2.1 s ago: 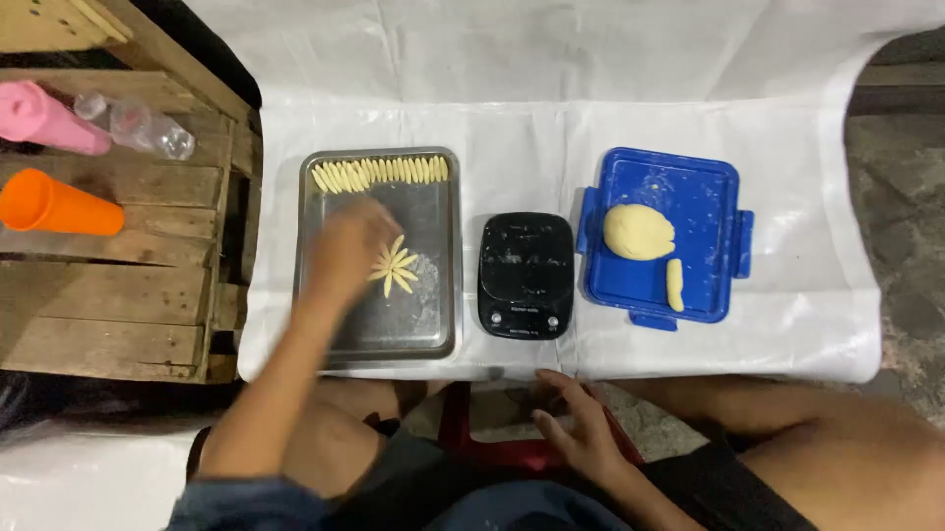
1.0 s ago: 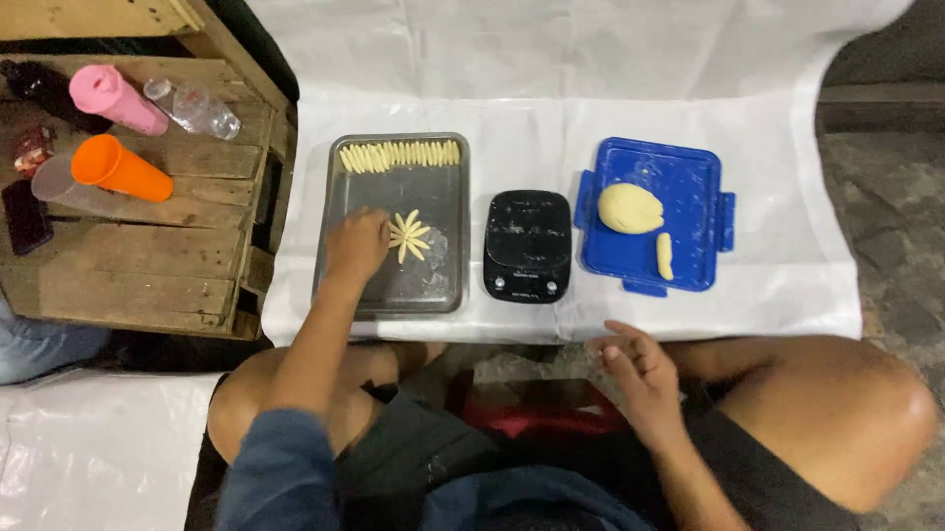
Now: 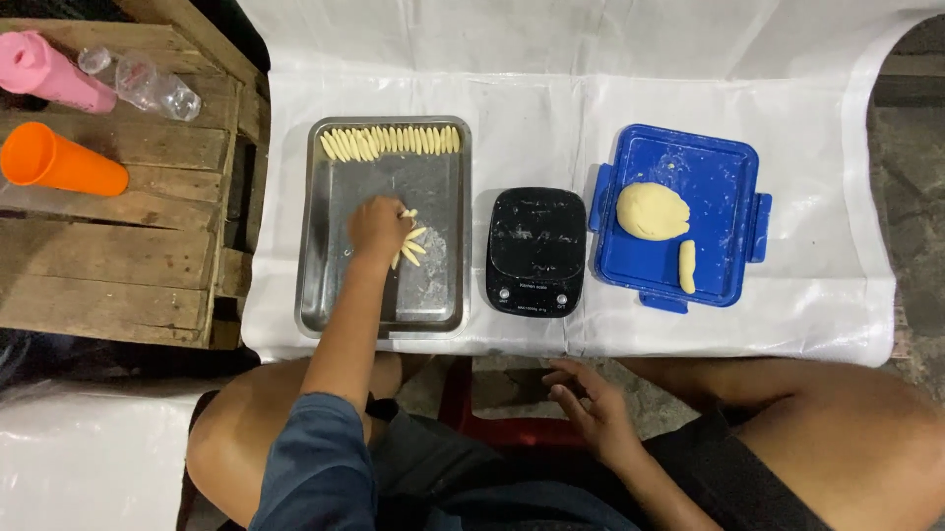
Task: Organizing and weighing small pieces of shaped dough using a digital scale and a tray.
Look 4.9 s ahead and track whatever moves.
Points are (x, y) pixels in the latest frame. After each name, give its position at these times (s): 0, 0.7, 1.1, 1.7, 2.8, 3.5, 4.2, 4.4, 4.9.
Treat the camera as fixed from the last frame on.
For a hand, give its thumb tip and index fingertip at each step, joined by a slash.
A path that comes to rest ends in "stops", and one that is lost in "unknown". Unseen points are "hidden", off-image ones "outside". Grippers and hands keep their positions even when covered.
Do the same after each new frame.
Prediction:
first bunch of tapered dough pieces: (408, 214) (372, 153) (373, 144) (381, 148) hidden hidden hidden hidden hidden
second bunch of tapered dough pieces: (386, 244) (386, 244) (386, 244) (386, 244) (386, 244) (385, 246) (382, 246) (372, 197) (391, 148)
left hand: (409, 221)/(408, 225) (382, 152)/(377, 156) (389, 142)/(372, 142) (390, 152)/(384, 164) (350, 217)/(377, 182) (378, 250)/(384, 238) (384, 255)/(384, 254) (378, 203)/(375, 214) (401, 151)/(397, 152)

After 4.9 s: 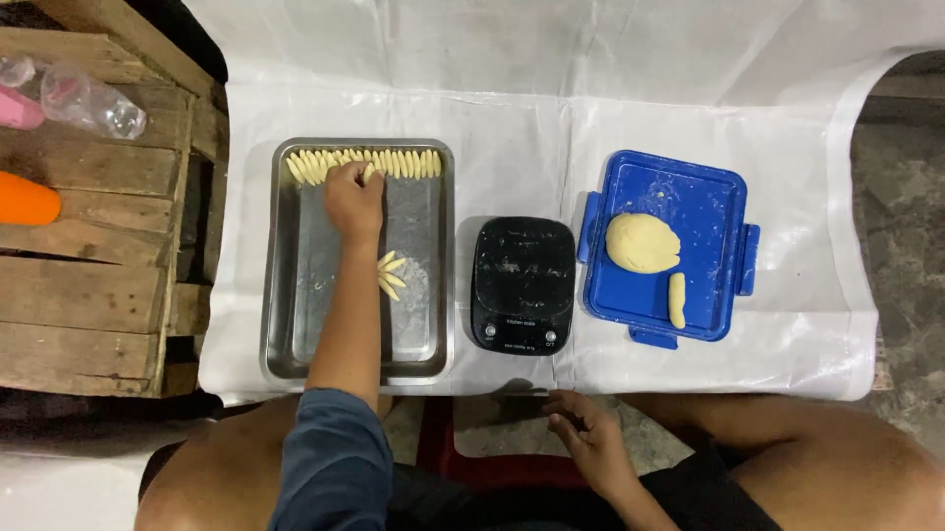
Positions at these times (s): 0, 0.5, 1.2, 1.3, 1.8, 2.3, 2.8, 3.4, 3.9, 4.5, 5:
second bunch of tapered dough pieces: (366, 173) (364, 171) (356, 184) (358, 185) (369, 175) (394, 181) (394, 182) (404, 184) (388, 176) hidden hidden
left hand: (377, 173)/(373, 173) (377, 174)/(365, 162) (370, 175)/(366, 184) (370, 176)/(365, 181) (370, 176)/(369, 182) (379, 173)/(368, 189) (379, 171)/(372, 188) (390, 193)/(393, 195) (392, 177)/(391, 192) (382, 167)/(375, 176) (354, 205)/(356, 222)

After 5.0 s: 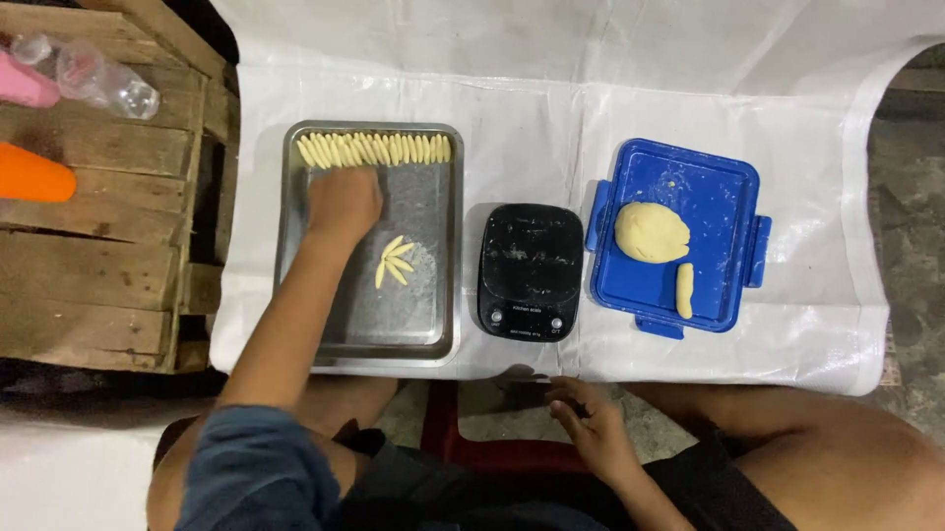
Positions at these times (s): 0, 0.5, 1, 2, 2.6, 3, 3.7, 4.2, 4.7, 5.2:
third bunch of tapered dough pieces: (399, 246) (399, 246) (409, 256) (405, 196) (401, 158) (396, 157) (396, 159) hidden hidden hidden
left hand: (363, 188)/(365, 205) (382, 258)/(389, 251) (398, 262)/(401, 258) (405, 208)/(405, 208) (409, 158)/(405, 161) (406, 156)/(398, 163) (396, 162)/(400, 163) (417, 146)/(406, 163) (408, 147)/(403, 163) (414, 164)/(398, 179)

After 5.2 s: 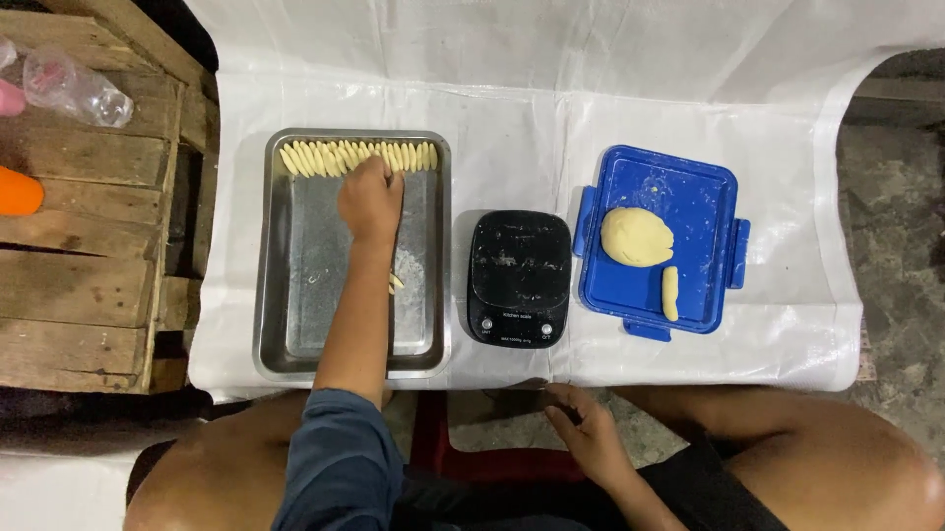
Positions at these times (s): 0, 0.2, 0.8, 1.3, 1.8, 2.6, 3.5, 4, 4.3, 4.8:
fourth bunch of tapered dough pieces: (394, 283) (394, 283) (394, 283) (384, 287) (385, 293) (379, 299) (383, 289) (404, 167) stops
left hand: (399, 173)/(384, 188) (395, 171)/(387, 185) (371, 290)/(397, 268) (372, 285)/(360, 301) (361, 288)/(353, 302) (356, 290)/(377, 290) (378, 295)/(373, 291) (409, 168)/(400, 171) stops

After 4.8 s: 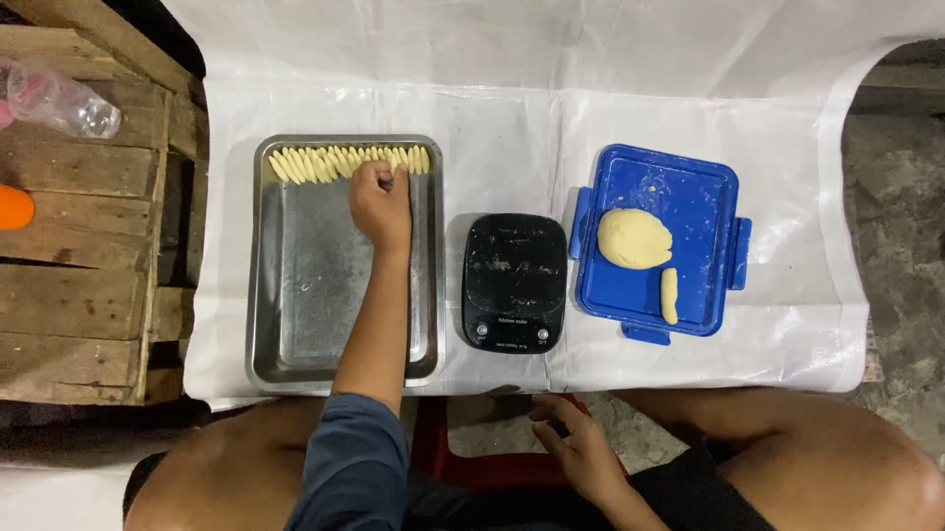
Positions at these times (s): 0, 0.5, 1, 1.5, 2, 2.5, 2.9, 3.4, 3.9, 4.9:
short dough log: (669, 295) (669, 295) (669, 295) (669, 295) (669, 295) (669, 295) (670, 294) (751, 336) (812, 400) (694, 374)
left hand: (401, 168)/(393, 178) (394, 177)/(398, 167) (398, 180)/(393, 171) (410, 176)/(403, 196) (410, 168)/(404, 194) (468, 237)/(447, 263) outside/(617, 516) (592, 502)/(598, 488) outside (577, 490)/(569, 495)
right hand: (537, 425)/(532, 399) (535, 425)/(531, 399) (533, 426)/(531, 398) (533, 425)/(529, 399) (535, 426)/(533, 397) (671, 324)/(688, 315) (669, 297)/(673, 304) (745, 350)/(737, 354) (803, 421)/(799, 409) (698, 394)/(701, 377)

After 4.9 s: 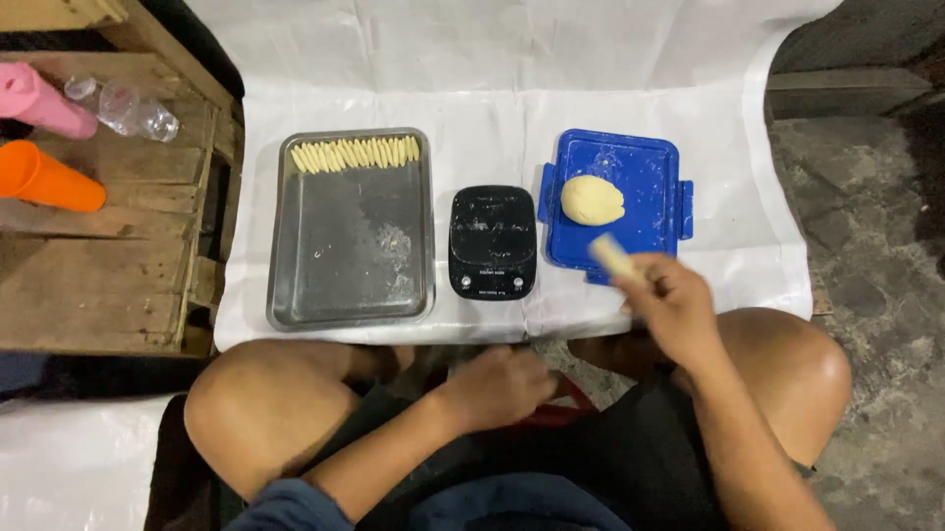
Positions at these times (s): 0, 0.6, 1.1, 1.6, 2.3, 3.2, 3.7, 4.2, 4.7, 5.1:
short dough log: (619, 264) (507, 314) (480, 301) (471, 305) (493, 318) (466, 296) (484, 302) (482, 297) (481, 287) (473, 299)
small pinch of dough: hidden hidden (543, 260) (507, 241) (505, 244) (484, 253) (481, 283) (492, 255) (500, 234) (499, 230)
left hand: (542, 389)/(535, 393) (518, 314)/(518, 315) (480, 281)/(495, 299) (470, 292)/(481, 295) (499, 305)/(503, 307) (469, 279)/(477, 285) (483, 286)/(493, 296) (490, 287)/(486, 308) (478, 270)/(485, 284) (476, 275)/(479, 286)
right hand: (622, 278)/(626, 268) (517, 313)/(509, 303) (549, 254)/(545, 255) (522, 231)/(523, 223) (503, 246)/(509, 245) (486, 255)/(487, 243) (487, 286)/(481, 278) (500, 294)/(497, 303) (497, 234)/(498, 224) (507, 251)/(499, 231)

